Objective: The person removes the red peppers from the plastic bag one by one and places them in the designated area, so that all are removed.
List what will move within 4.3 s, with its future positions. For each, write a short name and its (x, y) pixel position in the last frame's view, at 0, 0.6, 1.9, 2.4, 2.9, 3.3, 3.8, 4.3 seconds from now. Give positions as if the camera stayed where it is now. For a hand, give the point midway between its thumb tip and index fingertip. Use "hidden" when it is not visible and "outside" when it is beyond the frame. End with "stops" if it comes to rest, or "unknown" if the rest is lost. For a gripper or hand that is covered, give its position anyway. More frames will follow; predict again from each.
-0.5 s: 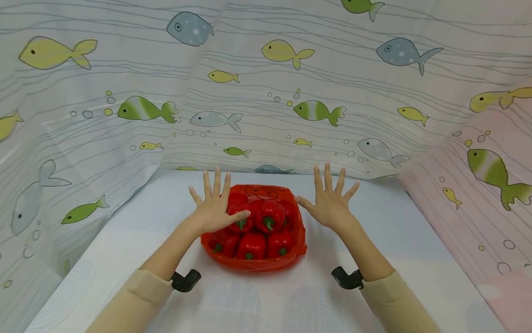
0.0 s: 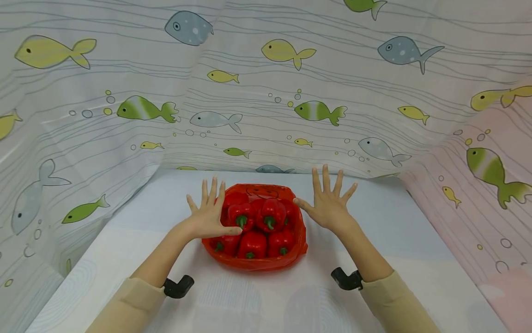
left hand: (226, 207) (217, 221) (214, 234) unknown
right hand: (301, 185) (302, 187) (272, 194) (264, 208) (262, 211) (264, 209) (266, 208) (269, 208)

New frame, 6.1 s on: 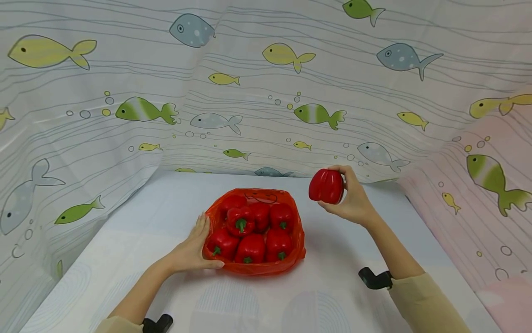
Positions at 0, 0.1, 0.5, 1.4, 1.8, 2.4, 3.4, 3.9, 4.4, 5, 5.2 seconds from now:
red bell pepper: (327, 187) (329, 186) (335, 185) (321, 199) (317, 204) (313, 205) stops
right hand: (320, 186) (323, 186) (330, 185) (317, 197) (311, 203) (306, 202) (314, 204) (309, 198) (297, 196) (275, 197) (268, 197)

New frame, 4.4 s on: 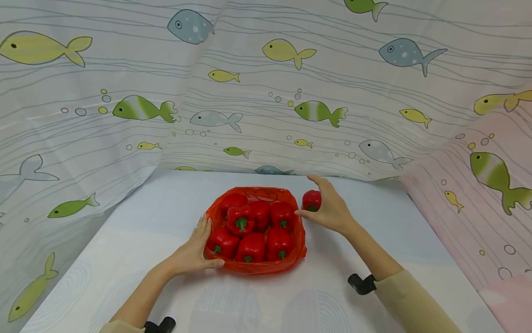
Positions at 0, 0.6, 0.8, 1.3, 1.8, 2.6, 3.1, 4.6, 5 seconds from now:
right hand: (298, 195) (275, 195) (269, 196) (249, 199) (234, 198) (231, 199) (229, 212) (226, 219) (228, 218)

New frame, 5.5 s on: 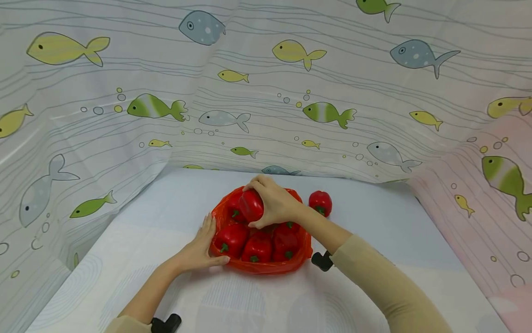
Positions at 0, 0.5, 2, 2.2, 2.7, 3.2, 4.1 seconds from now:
red bell pepper: (252, 205) (259, 201) (303, 192) (309, 191) (322, 191) (334, 191) (357, 193)
right hand: (241, 209) (249, 204) (294, 192) (299, 192) (313, 191) (324, 192) (349, 194)

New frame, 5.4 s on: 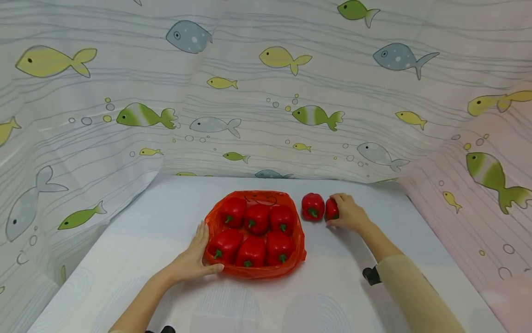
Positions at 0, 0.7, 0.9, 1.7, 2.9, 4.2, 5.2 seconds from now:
right hand: (326, 211) (328, 208) (329, 205) (313, 199) (284, 210) (259, 227) (261, 247)

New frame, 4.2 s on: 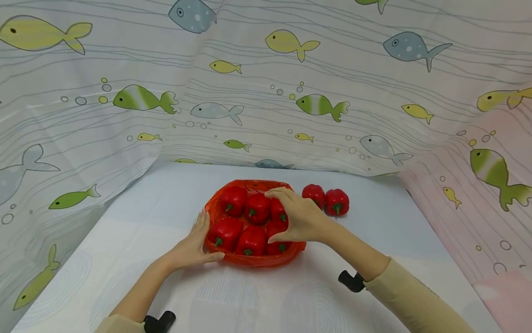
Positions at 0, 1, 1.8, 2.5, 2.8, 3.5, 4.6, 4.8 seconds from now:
red bell pepper: (278, 240) (276, 237) (277, 224) (284, 208) (288, 204) (296, 200) (322, 193) (327, 193)
right hand: (263, 219) (263, 239) (265, 226) (273, 208) (279, 203) (286, 201) (313, 196) (318, 195)

